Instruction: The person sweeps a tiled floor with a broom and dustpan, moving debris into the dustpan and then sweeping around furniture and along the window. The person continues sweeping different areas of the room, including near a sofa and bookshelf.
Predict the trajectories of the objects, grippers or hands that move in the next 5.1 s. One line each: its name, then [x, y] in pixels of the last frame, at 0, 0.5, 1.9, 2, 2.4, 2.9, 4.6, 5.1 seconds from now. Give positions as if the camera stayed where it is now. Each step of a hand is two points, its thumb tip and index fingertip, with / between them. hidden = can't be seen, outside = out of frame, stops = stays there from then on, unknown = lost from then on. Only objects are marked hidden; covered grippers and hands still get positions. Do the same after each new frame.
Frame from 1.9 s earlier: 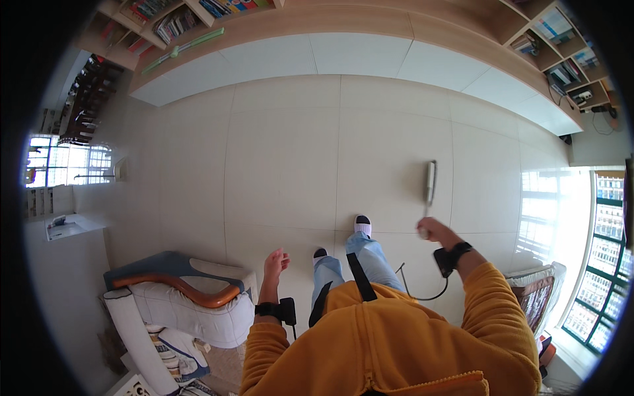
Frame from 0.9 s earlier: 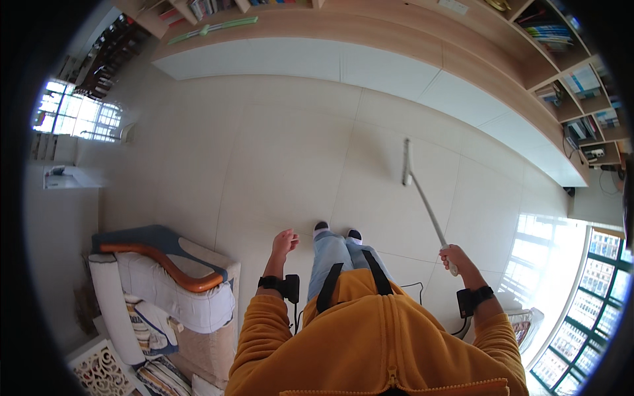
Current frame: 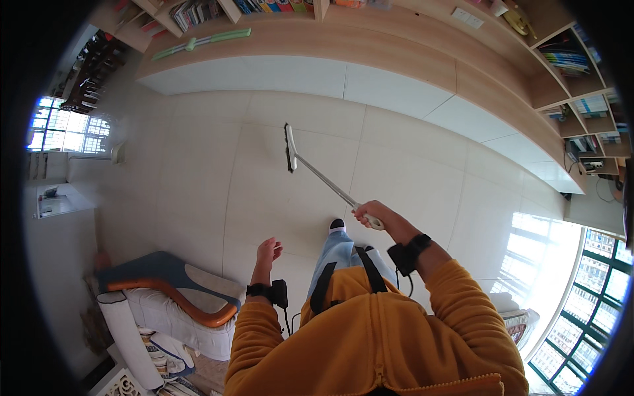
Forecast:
white broom with metal handle: [315, 171] [451, 166] [276, 98] [278, 98] [203, 123] [201, 86] [172, 128] [184, 109]
left hand: [274, 241]/[275, 238] [294, 208]/[295, 208] [260, 217]/[262, 216] [261, 220]/[262, 218] [279, 251]/[280, 250] [256, 189]/[257, 191] [304, 164]/[304, 168] [294, 160]/[294, 163]
right hand: [357, 215]/[357, 218] [472, 217]/[474, 218] [322, 107]/[324, 106] [308, 107]/[310, 104] [219, 116]/[222, 116] [223, 71]/[223, 68] [172, 99]/[174, 97] [176, 70]/[179, 68]

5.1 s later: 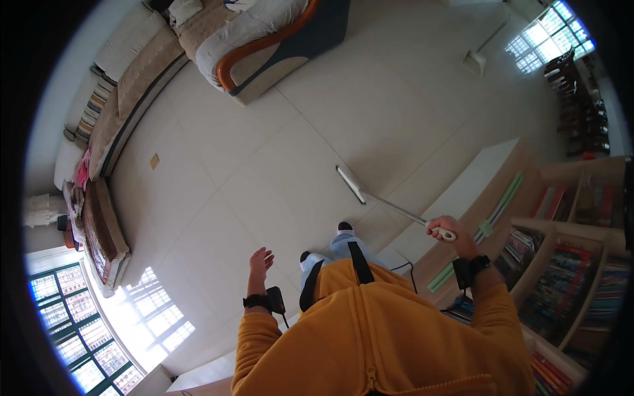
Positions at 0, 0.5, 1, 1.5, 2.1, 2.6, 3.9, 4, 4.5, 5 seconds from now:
white broom with metal handle: [382, 202] [392, 172] [289, 242] [315, 168] [322, 143] [250, 171] [264, 106] [258, 99] [359, 44] [312, 47]
left hand: [263, 251]/[265, 247] [264, 255]/[266, 251] [258, 271]/[259, 267] [255, 277]/[256, 272] [230, 215]/[233, 212] [215, 216]/[218, 214] [224, 130]/[227, 131] [216, 123]/[219, 123] [228, 92]/[231, 94] [251, 70]/[253, 73]
right hand: [436, 226]/[436, 230] [413, 217]/[414, 218] [327, 243]/[330, 242] [365, 172]/[368, 174] [369, 190]/[372, 192] [272, 175]/[273, 177] [292, 109]/[291, 112] [283, 100]/[282, 102] [380, 58]/[378, 60] [351, 54]/[347, 56]

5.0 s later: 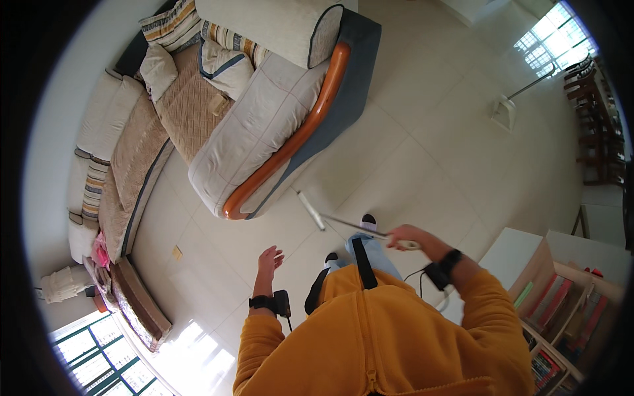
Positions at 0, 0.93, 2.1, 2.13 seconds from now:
white broom with metal handle: [343, 223] [450, 152] [481, 166] [480, 171]
left hand: [274, 251]/[276, 247] [318, 167]/[320, 165] [393, 86]/[394, 88] [396, 87]/[397, 89]
right hand: [392, 243]/[387, 241] [453, 184]/[451, 181] [470, 220]/[470, 221] [469, 229]/[469, 229]

